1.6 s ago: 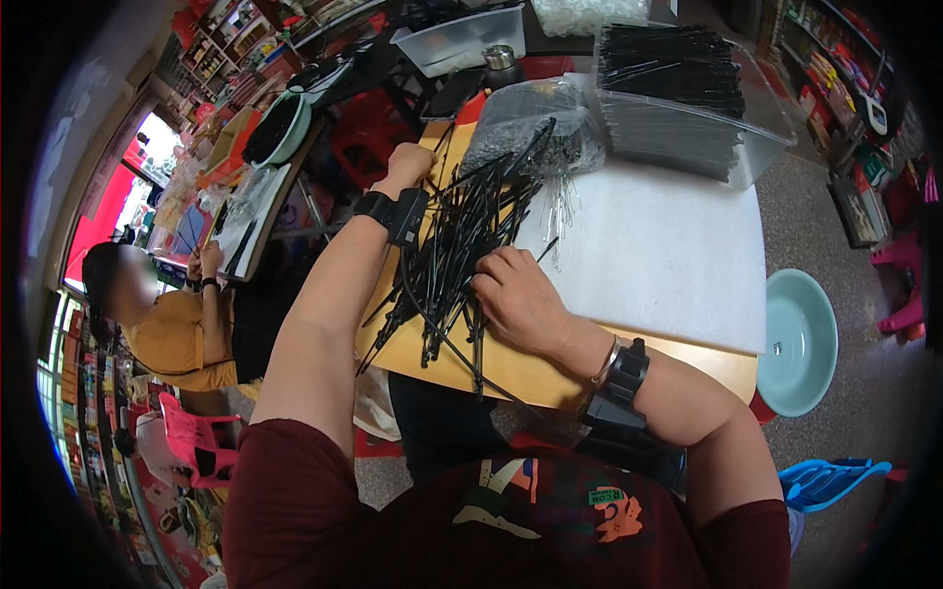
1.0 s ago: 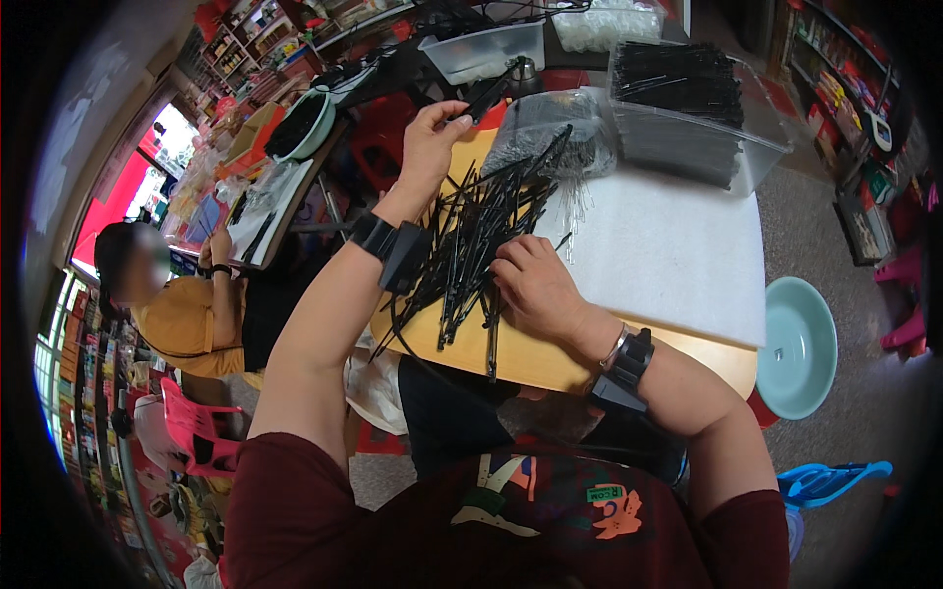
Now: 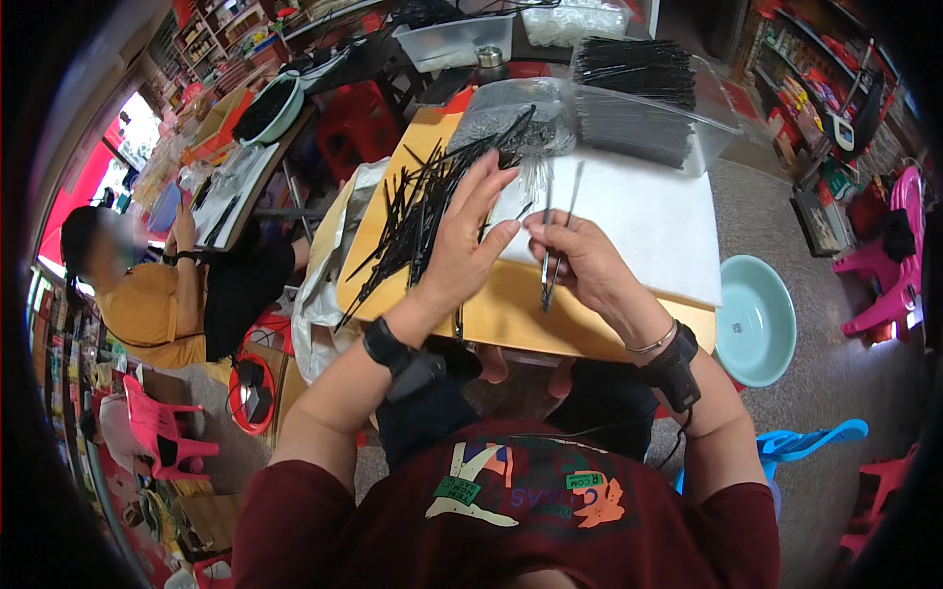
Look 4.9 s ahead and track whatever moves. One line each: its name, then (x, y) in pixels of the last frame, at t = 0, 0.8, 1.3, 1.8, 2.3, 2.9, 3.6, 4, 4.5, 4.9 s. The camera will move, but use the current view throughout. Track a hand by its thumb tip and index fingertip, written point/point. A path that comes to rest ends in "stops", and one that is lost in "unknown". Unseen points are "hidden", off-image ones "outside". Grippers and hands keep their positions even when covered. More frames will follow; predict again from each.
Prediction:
black hinged umbrella rib: (554, 240) (513, 224) (481, 189) (544, 186) (571, 184) (570, 189) (580, 198) (582, 202) (563, 203) (556, 202)
thin silver wire: hidden hidden (559, 185) (577, 216) (588, 198) (601, 177) (585, 185) (589, 183) (600, 176) (603, 181)
left hand: (514, 223)/(510, 172) (516, 250)/(523, 253) (478, 227)/(485, 234) (529, 242)/(536, 246) (561, 240)/(569, 228) (559, 239)/(562, 213) (563, 243)/(565, 218) (562, 244)/(564, 218) (556, 238)/(551, 236) (558, 235)/(555, 230)
right hand: (533, 227)/(531, 233) (551, 160)/(556, 169) (585, 213)/(586, 220) (590, 245)/(592, 249) (591, 199)/(588, 199) (581, 209)/(580, 208) (579, 210)/(576, 210) (581, 211)/(578, 213) (576, 217)/(572, 209) (572, 217)/(565, 214)

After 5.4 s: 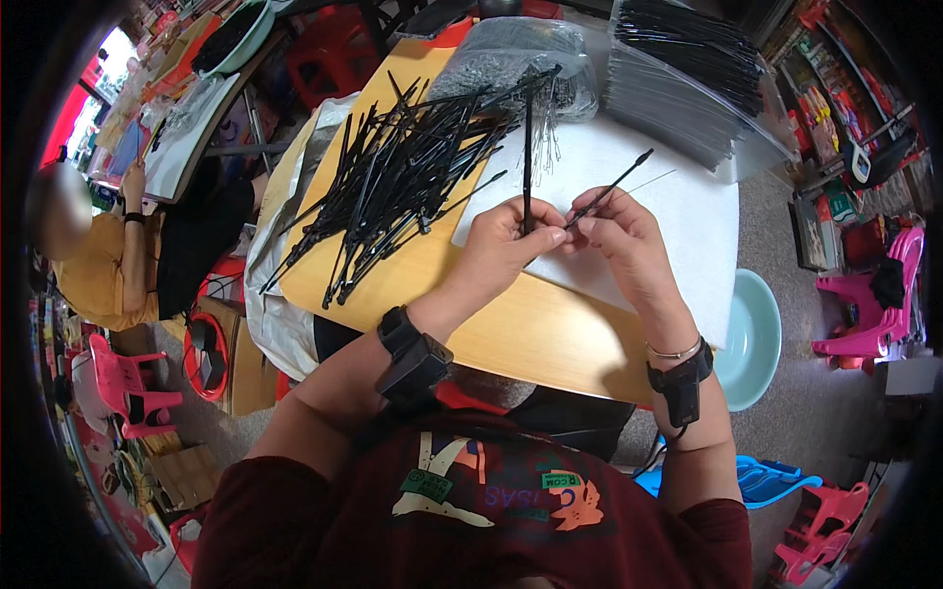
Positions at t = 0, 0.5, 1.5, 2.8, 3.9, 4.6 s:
black hinged umbrella rib: (556, 191) (564, 197) hidden (687, 251) stops
black hinged umbrella rib: hidden hidden hidden (569, 214) (523, 164) (527, 163)
thin silver wire: hidden hidden hidden hidden (569, 187) (654, 147)
left hand: (557, 230)/(561, 224) (557, 234)/(560, 223) (347, 236)/(338, 229) (521, 272)/(523, 261) (507, 232)/(516, 225) (508, 233)/(516, 216)
right hand: (587, 218)/(578, 206) (582, 214)/(576, 224) (663, 186)/(677, 169) (561, 225)/(555, 231) (581, 233)/(583, 248) (641, 201)/(632, 203)

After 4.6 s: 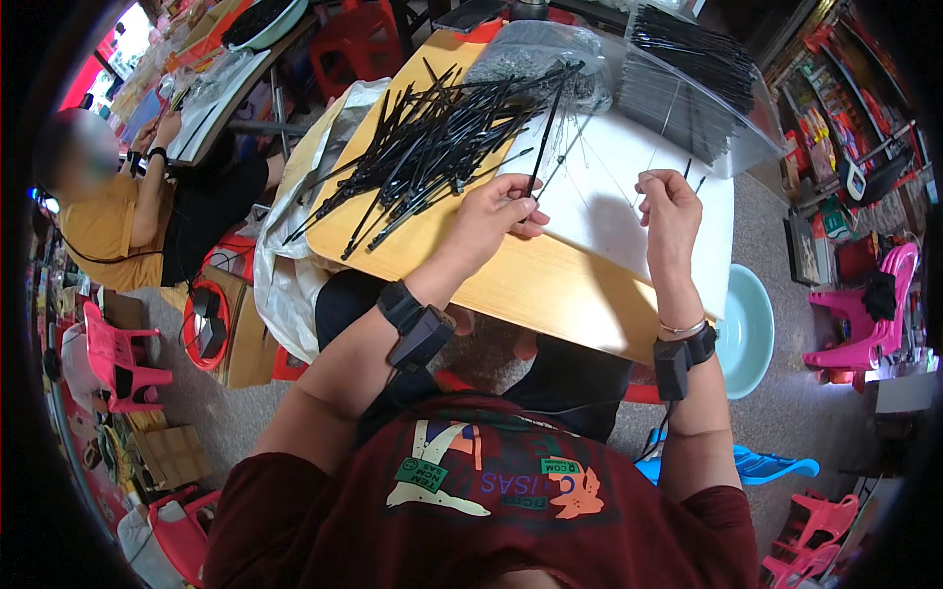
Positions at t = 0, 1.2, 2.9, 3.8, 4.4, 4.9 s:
black hinged umbrella rib: (551, 141) (550, 157) (590, 196) (547, 199) (544, 206) (543, 208)
thin silver wire: (660, 134) (643, 148) (604, 182) (602, 192) (609, 183) (607, 174)
left hand: (532, 201)/(538, 188) (529, 202)/(534, 190) (552, 240)/(557, 214) (547, 223)/(546, 221) (548, 234)/(554, 223) (546, 237)/(551, 228)
right hand: (649, 180)/(640, 182) (625, 203)/(625, 208) (581, 212)/(579, 213) (571, 218)/(564, 212) (574, 214)/(572, 218) (572, 211)/(575, 219)

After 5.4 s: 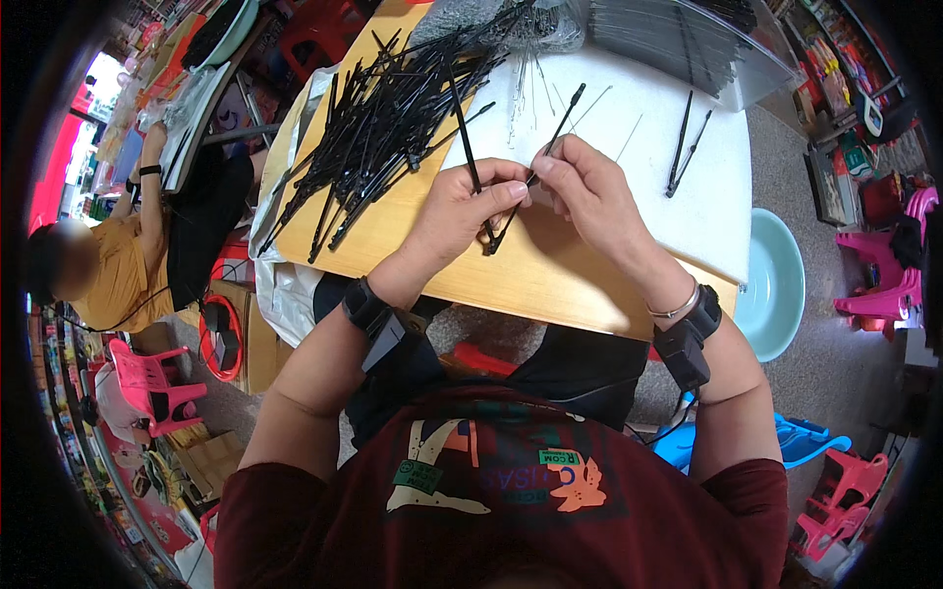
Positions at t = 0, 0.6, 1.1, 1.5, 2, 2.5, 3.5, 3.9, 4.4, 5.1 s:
black hinged umbrella rib: (505, 169) (513, 170) (608, 145) (669, 119) (680, 142) stops
left hand: (521, 188)/(527, 181) (525, 194)/(530, 184) (548, 236)/(546, 220) (541, 220)/(541, 213) (545, 223)/(544, 219) (544, 218)/(543, 214) (544, 230)/(543, 226) stops
right hand: (544, 160)/(547, 179) (544, 165)/(554, 173) (607, 135)/(604, 114) (641, 129)/(661, 135) (551, 139)/(560, 148) (535, 139)/(546, 147) (531, 144)/(539, 152) stops

